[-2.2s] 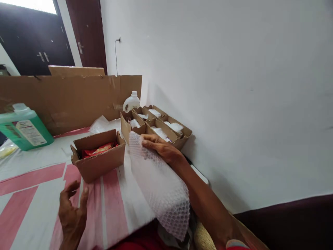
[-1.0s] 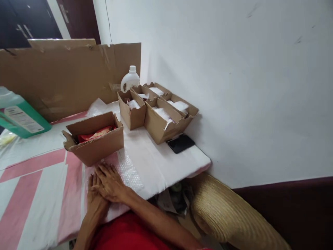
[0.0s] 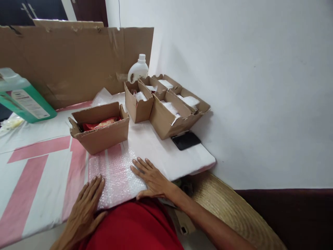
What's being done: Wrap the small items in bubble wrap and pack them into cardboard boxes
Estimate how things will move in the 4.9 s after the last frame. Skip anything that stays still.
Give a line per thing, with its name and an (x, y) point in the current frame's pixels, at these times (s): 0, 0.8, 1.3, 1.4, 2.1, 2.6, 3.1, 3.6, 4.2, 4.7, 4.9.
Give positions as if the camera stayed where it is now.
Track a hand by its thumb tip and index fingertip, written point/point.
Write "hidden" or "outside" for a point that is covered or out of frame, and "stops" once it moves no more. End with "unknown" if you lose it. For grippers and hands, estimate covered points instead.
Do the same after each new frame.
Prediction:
bubble wrap sheet: (116, 178) (115, 181) (114, 173) (114, 173) (114, 176) (113, 170) (130, 174) (133, 168) (132, 169) (132, 172) (132, 172)
left hand: (105, 207)/(105, 184) (94, 190)/(92, 191) (93, 180)/(90, 175) (93, 181)/(81, 172) (114, 191)/(109, 173) (101, 190)/(108, 183) (123, 197)/(123, 180) (125, 177)/(125, 178) (126, 178)/(123, 184) (129, 184)/(126, 171) (129, 189)/(131, 180)
right hand: (136, 199)/(131, 168) (138, 181)/(136, 175) (137, 169)/(139, 174) (138, 168)/(139, 171) (123, 185)/(127, 162) (128, 172)/(128, 155) (132, 186)/(129, 188) (140, 173)/(139, 179) (142, 178)/(140, 181) (143, 179)/(140, 172) (141, 184)/(138, 181)

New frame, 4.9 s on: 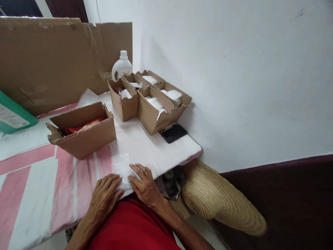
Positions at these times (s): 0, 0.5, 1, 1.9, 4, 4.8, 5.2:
bubble wrap sheet: (121, 171) (121, 164) (121, 168) (79, 121) (141, 121) (142, 113) (142, 107)
cardboard box with red snack packets: (83, 131) (83, 131) (83, 131) (83, 131) (143, 130) (139, 120) (139, 120)
left hand: (120, 189)/(121, 179) (113, 165)/(115, 162) (119, 172)/(122, 162) (74, 125)/(81, 125) (123, 121)/(122, 115) (149, 115)/(148, 107) (149, 105)/(146, 105)
right hand: (131, 182)/(128, 179) (129, 162)/(128, 160) (122, 170)/(120, 158) (85, 122)/(88, 125) (144, 157)/(159, 145) (156, 99)/(151, 94) (157, 94)/(154, 95)

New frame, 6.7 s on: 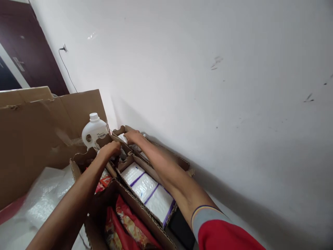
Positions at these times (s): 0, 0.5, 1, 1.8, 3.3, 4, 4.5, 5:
bubble wrap sheet: (94, 141) (104, 135) outside outside outside hidden hidden hidden
cardboard box with red snack packets: (125, 226) (125, 226) (125, 226) (125, 226) hidden outside outside outside
folded bubble wrap pad: (148, 139) (141, 127) outside (33, 242) (33, 242) hidden hidden hidden
folded bubble wrap pad: (100, 145) (108, 140) outside outside outside hidden hidden hidden
folded bubble wrap pad: (148, 139) (133, 115) outside (38, 225) (38, 225) hidden hidden hidden
folded bubble wrap pad: (113, 147) (113, 142) outside outside outside hidden hidden hidden
folded bubble wrap pad: (124, 138) (128, 109) outside (33, 220) (33, 220) hidden hidden hidden
right hand: (125, 144)/(126, 139) (132, 117)/(134, 108) outside outside unknown

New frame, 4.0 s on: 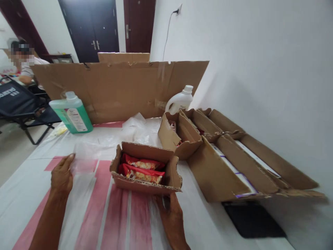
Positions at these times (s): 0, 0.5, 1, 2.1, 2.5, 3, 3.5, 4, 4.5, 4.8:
cardboard box with red snack packets: (146, 171) (143, 185) stops
bubble wrap sheet: hidden (86, 248) outside outside outside outside outside outside outside outside
right hand: (159, 197)/(162, 188) outside/(134, 218) outside outside outside outside outside/(141, 240) (152, 241)/(159, 209) outside outside

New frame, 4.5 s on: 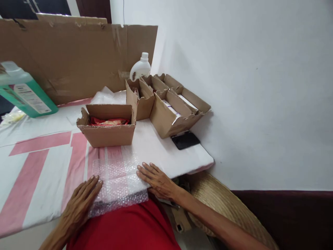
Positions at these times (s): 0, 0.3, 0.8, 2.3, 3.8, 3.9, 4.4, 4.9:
bubble wrap sheet: (118, 182) (116, 180) (117, 169) (130, 173) (134, 170) (134, 173) (137, 167) (151, 146)
left hand: (93, 200)/(102, 184) (94, 203)/(99, 186) (97, 176)/(93, 181) (116, 191)/(123, 189) (123, 180)/(128, 179) (127, 174)/(130, 170) (133, 171)/(136, 166) (123, 161)/(125, 150)
right hand: (146, 191)/(137, 174) (143, 185)/(138, 176) (140, 170)/(139, 173) (124, 192)/(120, 190) (139, 185)/(136, 183) (142, 177)/(138, 174) (140, 162)/(139, 156) (158, 146)/(162, 147)

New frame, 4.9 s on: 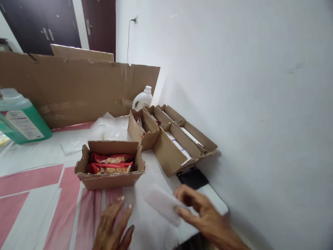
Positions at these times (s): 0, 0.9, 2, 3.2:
bubble wrap sheet: (164, 205) (107, 159) (116, 161) hidden
left hand: (125, 220)/(130, 206) (106, 189)/(103, 173) (117, 155)/(120, 147) (116, 155)/(121, 152)
right hand: (173, 206)/(179, 208) (112, 169)/(113, 165) (145, 172)/(142, 176) (120, 163)/(118, 162)

